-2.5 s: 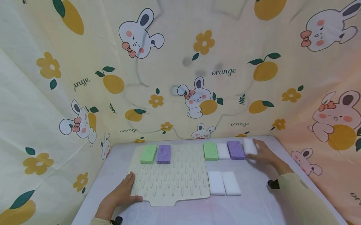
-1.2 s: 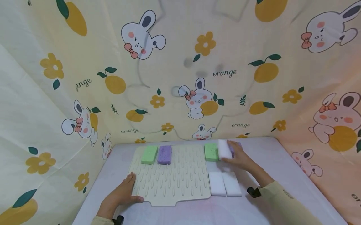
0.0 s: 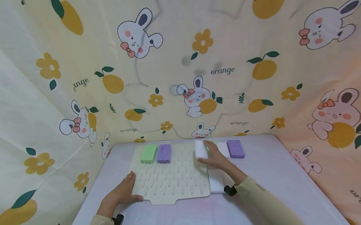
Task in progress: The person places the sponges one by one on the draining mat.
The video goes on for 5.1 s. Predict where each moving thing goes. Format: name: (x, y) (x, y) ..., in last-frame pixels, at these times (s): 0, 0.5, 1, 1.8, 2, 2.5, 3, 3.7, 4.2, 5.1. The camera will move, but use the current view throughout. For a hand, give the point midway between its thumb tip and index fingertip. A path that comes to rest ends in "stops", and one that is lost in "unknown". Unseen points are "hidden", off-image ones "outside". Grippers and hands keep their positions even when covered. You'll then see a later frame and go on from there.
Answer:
white sponge: (201, 149) (195, 150) (187, 152) (181, 152) stops
right hand: (204, 149) (198, 151) (191, 152) (184, 152) (183, 152) (181, 152) (181, 152) (185, 151) (190, 151) (204, 150)

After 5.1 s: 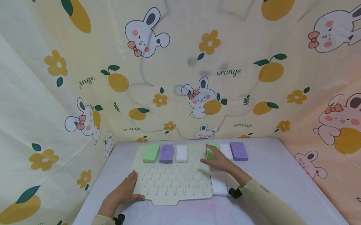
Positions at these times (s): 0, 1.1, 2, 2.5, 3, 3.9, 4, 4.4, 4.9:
right hand: (207, 152) (232, 148) (240, 147) (243, 150) stops

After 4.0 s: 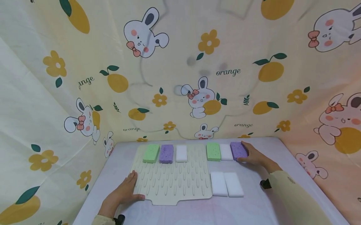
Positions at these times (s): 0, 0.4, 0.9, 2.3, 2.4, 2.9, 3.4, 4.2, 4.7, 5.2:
purple sponge: (239, 151) (241, 150) (240, 150) (215, 149) (214, 149) (205, 150) (201, 151) (196, 152) stops
right hand: (242, 151) (245, 150) (244, 149) (219, 149) (218, 149) (210, 149) (205, 150) stops

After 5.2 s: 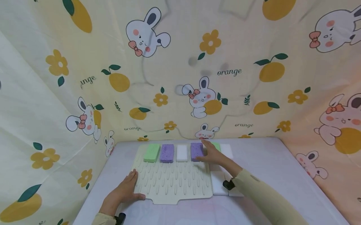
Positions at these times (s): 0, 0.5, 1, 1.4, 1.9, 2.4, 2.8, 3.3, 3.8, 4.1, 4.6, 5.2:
white sponge: (234, 191) (234, 191) (234, 191) (234, 191) (234, 191) (234, 191) (234, 191) (234, 191) (234, 191) (234, 191) (236, 185) (237, 181)
right hand: (203, 149) (214, 153) (224, 162) (229, 170) (234, 179) (238, 183) (238, 184) (239, 184) (238, 184) (238, 184) (239, 184) (238, 179)

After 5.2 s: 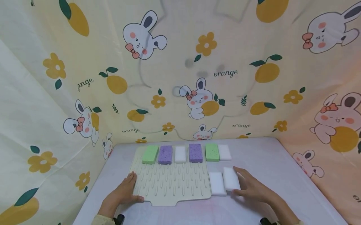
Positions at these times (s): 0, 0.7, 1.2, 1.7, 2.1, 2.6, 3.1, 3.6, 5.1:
white sponge: (231, 179) (215, 175) (200, 173) (188, 173) (180, 173) (171, 175) (160, 176) (152, 178) (146, 181)
right hand: (236, 179) (220, 174) (205, 172) (194, 172) (186, 172) (176, 173) (166, 175) (158, 177) (152, 179)

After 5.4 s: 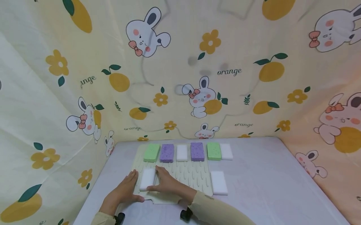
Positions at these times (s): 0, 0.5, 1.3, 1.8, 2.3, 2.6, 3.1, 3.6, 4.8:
right hand: (155, 176) (166, 174) (188, 172) (198, 173) (211, 175) (217, 175) (223, 177) stops

